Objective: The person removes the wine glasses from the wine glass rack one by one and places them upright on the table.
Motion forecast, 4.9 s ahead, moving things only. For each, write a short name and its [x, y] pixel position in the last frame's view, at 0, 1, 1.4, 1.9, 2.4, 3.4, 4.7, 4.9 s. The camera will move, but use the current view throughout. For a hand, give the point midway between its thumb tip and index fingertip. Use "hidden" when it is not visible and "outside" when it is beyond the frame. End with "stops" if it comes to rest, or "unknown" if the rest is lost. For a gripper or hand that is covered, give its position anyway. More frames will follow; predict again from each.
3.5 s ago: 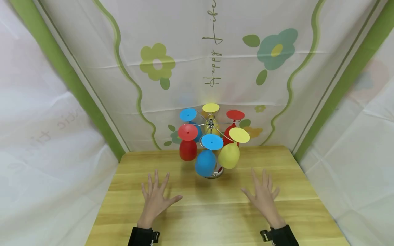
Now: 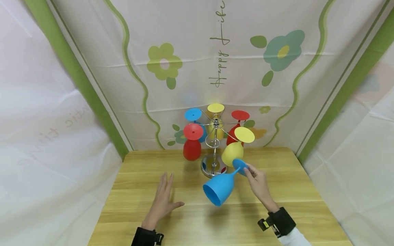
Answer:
blue plastic wine glass: [224, 184] [203, 187] [182, 180] [155, 171] stops
yellow plastic wine glass: [236, 149] [236, 149] [236, 149] [236, 149] [236, 149] [236, 149] [232, 153] [230, 155]
left hand: [177, 190] [204, 186] [182, 178] [153, 169] [151, 167] stops
right hand: [244, 168] [218, 187] [224, 191] [244, 194] [249, 192] [248, 139] [241, 142] [240, 142]

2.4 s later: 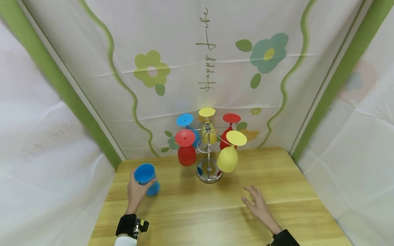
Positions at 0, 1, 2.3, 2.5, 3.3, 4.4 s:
yellow plastic wine glass: [229, 154] [229, 154] [219, 160] [217, 162] [211, 159] [212, 153]
right hand: [245, 195] [239, 142] [233, 145] [232, 145] [224, 141] [227, 132]

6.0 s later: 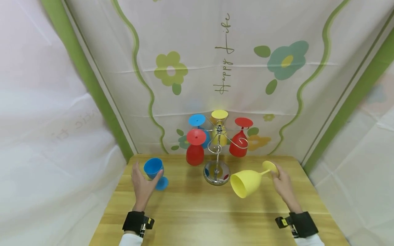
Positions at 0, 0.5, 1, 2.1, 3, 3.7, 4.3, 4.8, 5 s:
yellow plastic wine glass: [251, 180] [219, 177] [203, 177] [141, 183] stops
left hand: [149, 167] [197, 175] [203, 173] [137, 180] stops
right hand: [273, 168] [231, 176] [211, 184] [226, 183] [262, 160] [245, 122] [199, 137] [191, 141] [191, 140]

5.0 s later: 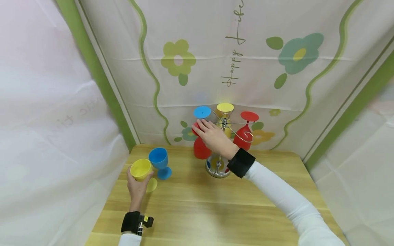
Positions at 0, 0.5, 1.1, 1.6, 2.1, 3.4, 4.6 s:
red plastic wine glass: [201, 144] [199, 145] [196, 145] [196, 144] [200, 143] [199, 157] [205, 176]
right hand: [197, 133] [199, 133] [192, 129] [194, 128] [199, 126] [196, 142] [221, 159]

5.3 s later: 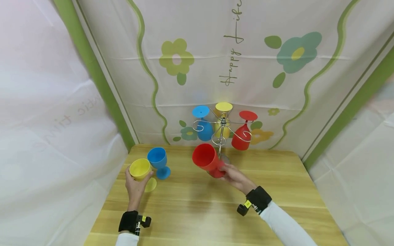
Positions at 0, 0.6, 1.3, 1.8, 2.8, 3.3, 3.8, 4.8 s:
red plastic wine glass: [208, 161] [205, 160] [195, 166] [193, 167] [175, 167] [165, 171] [167, 174] [167, 176]
left hand: [140, 170] [148, 158] [189, 162] [192, 166] [172, 165] [163, 168] [166, 171] [166, 173]
right hand: [218, 168] [212, 169] [201, 172] [202, 174] [208, 176] [211, 179] [217, 180] [274, 133]

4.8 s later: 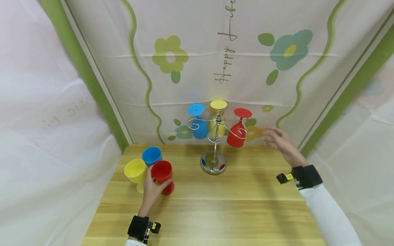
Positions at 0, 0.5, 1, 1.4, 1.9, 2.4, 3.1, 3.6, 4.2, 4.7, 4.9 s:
right hand: [268, 130] [231, 110] [216, 115] [215, 116] [215, 116] [215, 116] [217, 118] stops

